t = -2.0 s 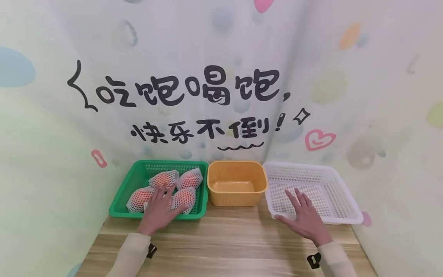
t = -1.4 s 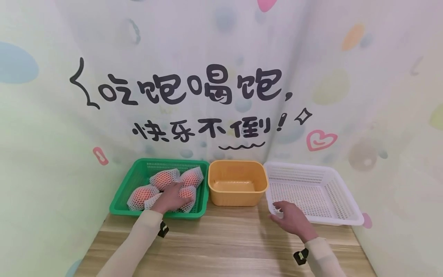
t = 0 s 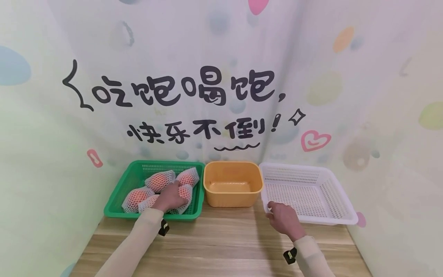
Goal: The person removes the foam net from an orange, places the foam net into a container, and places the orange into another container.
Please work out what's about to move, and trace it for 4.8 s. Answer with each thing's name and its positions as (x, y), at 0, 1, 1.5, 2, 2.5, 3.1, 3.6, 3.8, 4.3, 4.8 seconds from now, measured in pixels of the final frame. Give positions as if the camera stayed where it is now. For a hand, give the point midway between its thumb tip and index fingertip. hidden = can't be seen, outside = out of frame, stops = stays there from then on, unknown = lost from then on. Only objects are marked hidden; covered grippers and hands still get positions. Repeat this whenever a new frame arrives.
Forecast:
orange: (184, 195) (184, 193) (195, 197) (210, 208) (225, 224) (230, 236) (232, 240) stops
white foam net: (185, 196) (185, 194) (195, 199) (209, 209) (226, 225) (230, 237) (232, 241) stops
left hand: (183, 192) (185, 189) (193, 193) (206, 204) (224, 221) (229, 231) (232, 236) stops
right hand: (267, 213) (267, 211) (265, 208) (254, 209) (234, 216) (230, 232) (234, 238) (235, 238) (236, 236) (235, 232)

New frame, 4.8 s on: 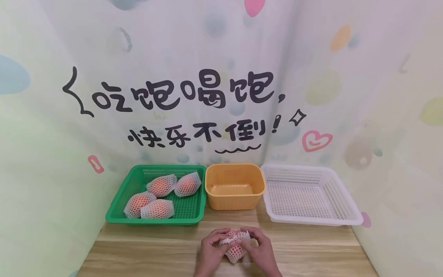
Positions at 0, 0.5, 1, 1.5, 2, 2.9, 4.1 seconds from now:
white foam net: (235, 245) (234, 247) (232, 247) (232, 245) (232, 246) (234, 243) (225, 222)
left hand: (233, 239) (233, 239) (228, 239) (231, 239) (229, 240) (231, 241) (220, 219)
right hand: (238, 235) (235, 240) (235, 238) (235, 240) (236, 239) (234, 240) (231, 244)

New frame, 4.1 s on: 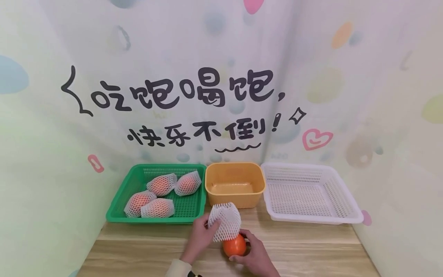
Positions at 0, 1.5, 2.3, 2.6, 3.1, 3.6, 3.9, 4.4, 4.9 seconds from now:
orange: (234, 245) (234, 245) (238, 239) (246, 226) (262, 206) (277, 191) (280, 186) (283, 179) (276, 178)
white foam net: (225, 221) (214, 176) (227, 187) stops
left hand: (220, 218) (210, 173) (216, 175) (222, 181) (239, 195) (260, 208) (273, 213) stops
right hand: (231, 243) (231, 244) (236, 237) (244, 224) (261, 204) (275, 188) (278, 183) (280, 177) (274, 177)

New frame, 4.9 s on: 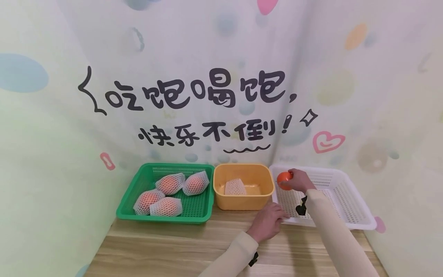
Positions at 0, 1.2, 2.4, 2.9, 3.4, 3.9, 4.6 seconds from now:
left hand: (283, 218) (283, 217) (286, 218) (267, 205) (241, 189) (212, 174) (202, 180)
right hand: (283, 180) (281, 179) (284, 188) (275, 210) (277, 216) stops

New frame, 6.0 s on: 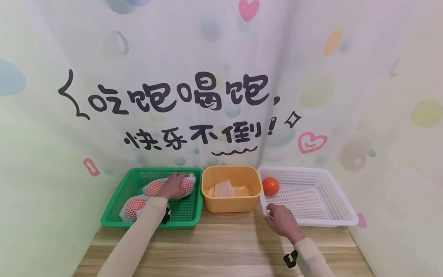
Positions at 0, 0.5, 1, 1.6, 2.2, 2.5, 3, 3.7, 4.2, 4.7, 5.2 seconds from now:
orange: (187, 184) (187, 182) (191, 181) (199, 190) (213, 211) (221, 224) (225, 238) (226, 244) stops
white foam net: (187, 184) (188, 182) (191, 182) (198, 191) (212, 212) (220, 224) (225, 237) (225, 242) stops
left hand: (187, 184) (188, 180) (190, 179) (199, 187) (215, 208) (222, 221) (227, 235) (226, 239) (227, 238) (226, 240) (220, 240)
right hand: (264, 215) (264, 215) (264, 215) (264, 214) (256, 211) (245, 219) (226, 232) (227, 237) (230, 236) (229, 240) (234, 241)

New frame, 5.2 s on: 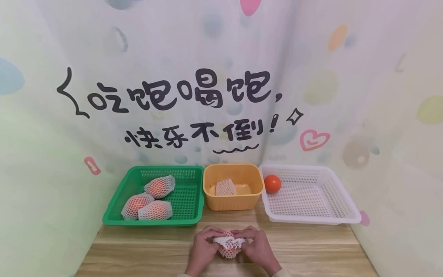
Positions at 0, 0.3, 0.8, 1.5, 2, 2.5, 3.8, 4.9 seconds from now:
white foam net: (230, 244) (231, 244) (231, 242) (232, 240) (232, 238) (233, 237) (216, 177) (219, 186)
left hand: (222, 239) (223, 237) (226, 237) (224, 238) (226, 234) (227, 230) (210, 175) (213, 173)

